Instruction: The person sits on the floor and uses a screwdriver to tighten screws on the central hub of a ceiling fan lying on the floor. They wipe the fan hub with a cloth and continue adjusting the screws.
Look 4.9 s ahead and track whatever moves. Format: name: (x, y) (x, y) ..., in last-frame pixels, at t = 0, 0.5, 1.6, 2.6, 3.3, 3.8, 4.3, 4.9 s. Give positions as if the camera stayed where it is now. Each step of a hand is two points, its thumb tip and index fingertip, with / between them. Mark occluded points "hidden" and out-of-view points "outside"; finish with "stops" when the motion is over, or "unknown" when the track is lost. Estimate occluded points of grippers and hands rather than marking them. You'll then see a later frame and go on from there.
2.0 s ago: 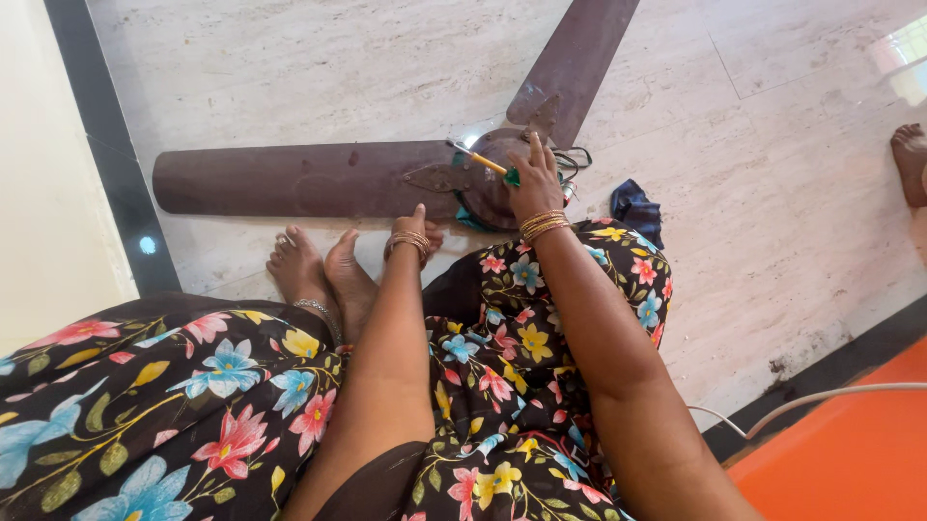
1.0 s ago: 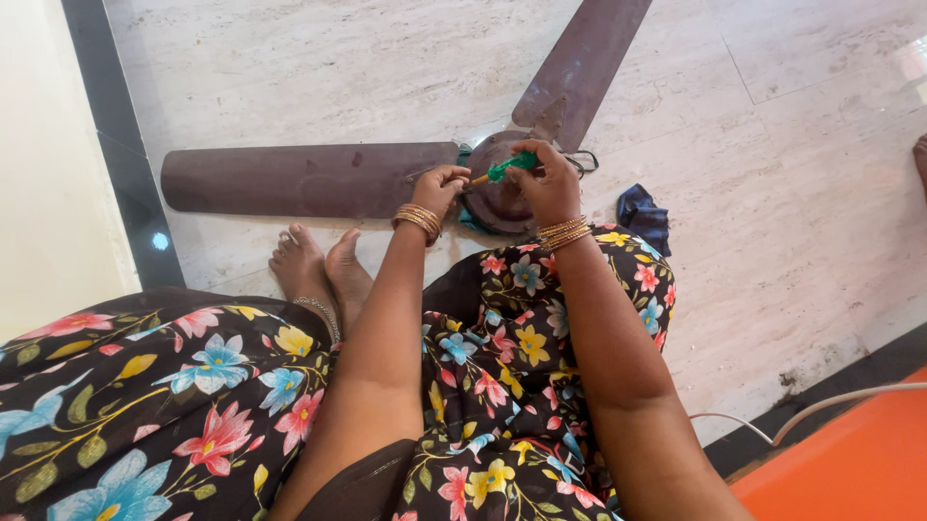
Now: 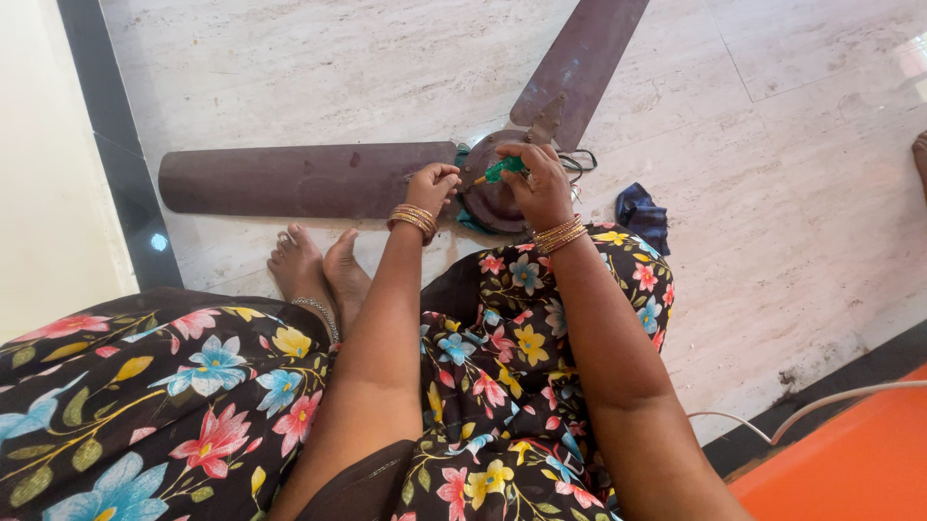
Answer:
left hand: (453, 175)/(458, 172) (455, 176)/(459, 172) (455, 205)/(453, 176) stops
right hand: (503, 173)/(503, 152) (501, 179)/(492, 157) (497, 181)/(486, 161) stops

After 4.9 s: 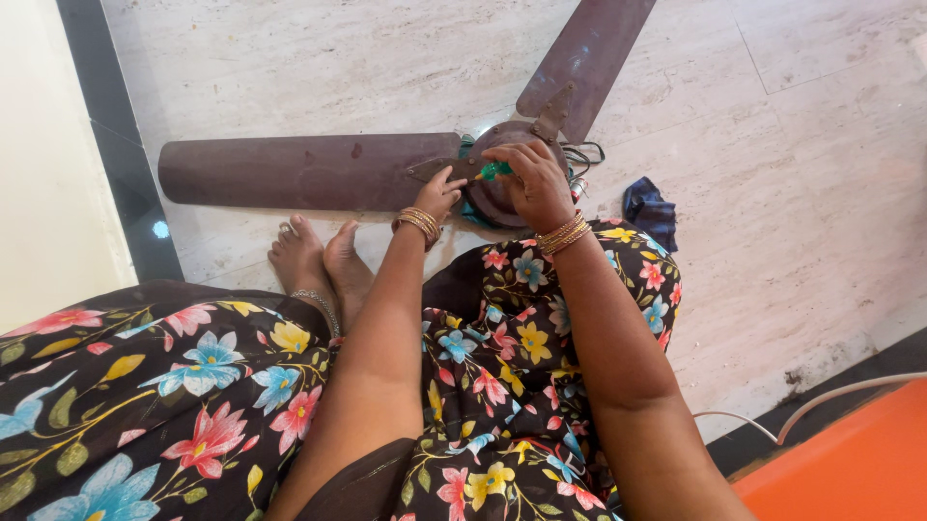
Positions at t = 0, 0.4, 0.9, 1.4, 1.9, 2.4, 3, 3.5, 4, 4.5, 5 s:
left hand: (457, 193)/(448, 167) (461, 195)/(451, 170) (480, 178)/(491, 159) (481, 178)/(492, 160) (496, 181)/(500, 163) (484, 188)/(489, 172) (487, 183)/(486, 166) (493, 182)/(492, 170) (485, 180)/(492, 164) (493, 175)/(493, 156) (495, 175)/(493, 154)
right hand: (502, 177)/(488, 154) (500, 178)/(486, 157) (490, 176)/(487, 154) (481, 174)/(497, 151) (489, 168)/(510, 158) (488, 183)/(483, 145) (490, 177)/(490, 148) (484, 179)/(499, 150) (491, 178)/(500, 142) (500, 170)/(493, 145) (503, 172)/(494, 148)

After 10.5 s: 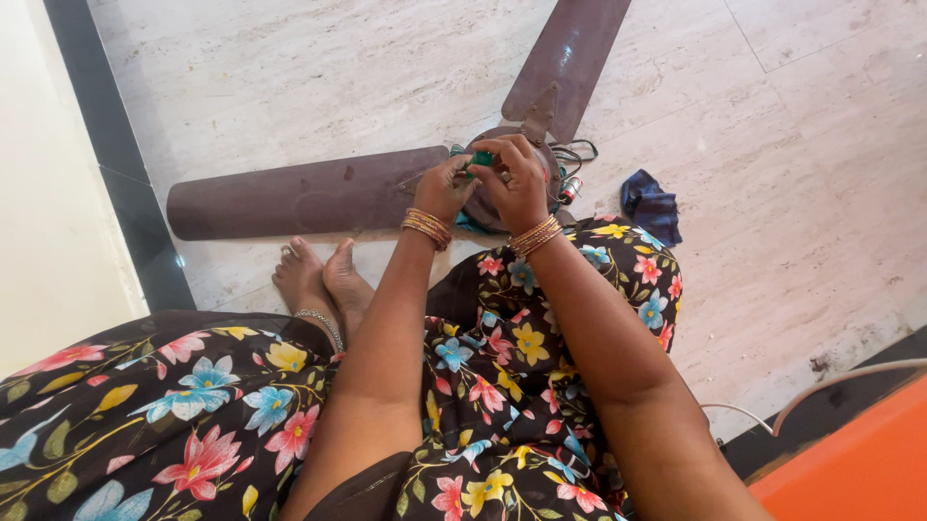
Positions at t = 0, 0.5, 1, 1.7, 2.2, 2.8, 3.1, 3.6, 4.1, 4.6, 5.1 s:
left hand: (480, 180)/(477, 161) (481, 182)/(478, 162) (482, 181)/(479, 162) (481, 181)/(478, 159) (481, 174)/(479, 159) (478, 179)/(478, 158) (483, 180)/(478, 159) (478, 182)/(473, 160) (472, 207)/(466, 181) (459, 192)/(451, 193) (433, 234)/(421, 235)
right hand: (472, 166)/(477, 144) (478, 162)/(477, 144) (476, 166)/(483, 131) (475, 162)/(480, 137) (481, 161)/(481, 135) (476, 171)/(478, 136) (482, 164)/(479, 132) (486, 160)/(480, 129) (479, 156)/(481, 129) (488, 150)/(493, 122) (492, 144)/(502, 118)

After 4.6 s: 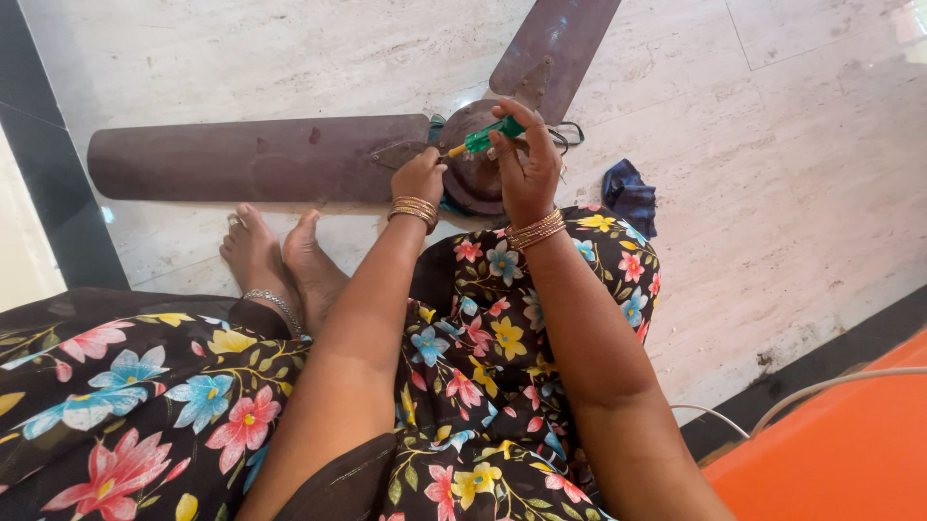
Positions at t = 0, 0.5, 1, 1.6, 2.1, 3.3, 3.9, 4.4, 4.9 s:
left hand: (444, 165)/(435, 165) (410, 209)/(397, 208) (391, 235)/(383, 226) (388, 230)/(381, 220) (402, 202)/(381, 207) (432, 135)/(417, 140) (432, 136)/(418, 141) (443, 137)/(431, 137) (469, 139)/(479, 121)
right hand: (493, 133)/(505, 101) (498, 125)/(515, 97) (504, 123)/(522, 95) (492, 124)/(514, 99) (491, 118)/(518, 97) (481, 124)/(510, 105) (477, 127)/(507, 108) (475, 128)/(504, 109) (461, 140)/(483, 114)

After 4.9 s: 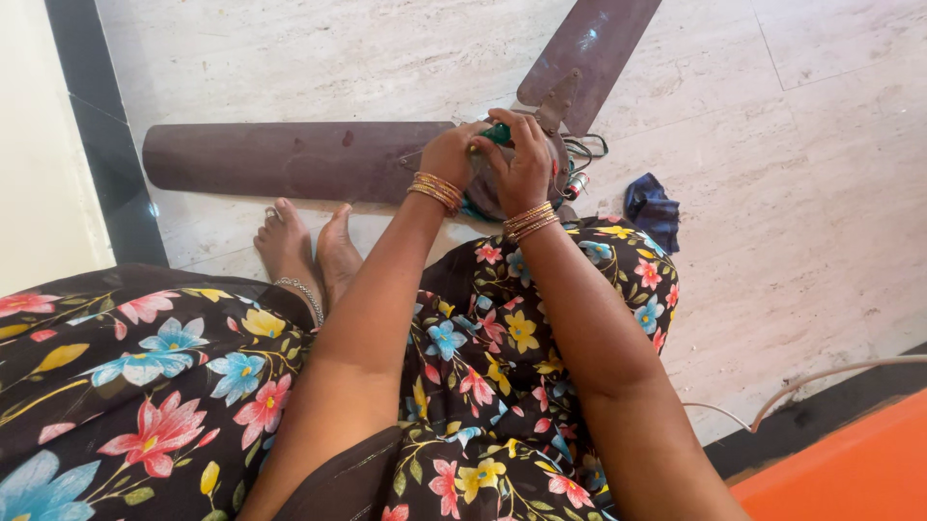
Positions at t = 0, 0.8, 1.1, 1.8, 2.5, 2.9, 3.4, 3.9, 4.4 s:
left hand: (484, 143)/(493, 126) (484, 150)/(487, 131) (479, 150)/(481, 127) (477, 151)/(476, 129) (469, 152)/(478, 132) (475, 152)/(486, 134) (464, 157)/(478, 131) stops
right hand: (475, 137)/(495, 113) (473, 140)/(489, 118) (477, 142)/(472, 114) (468, 143)/(486, 122) (466, 148)/(480, 131) (473, 141)/(498, 128) stops

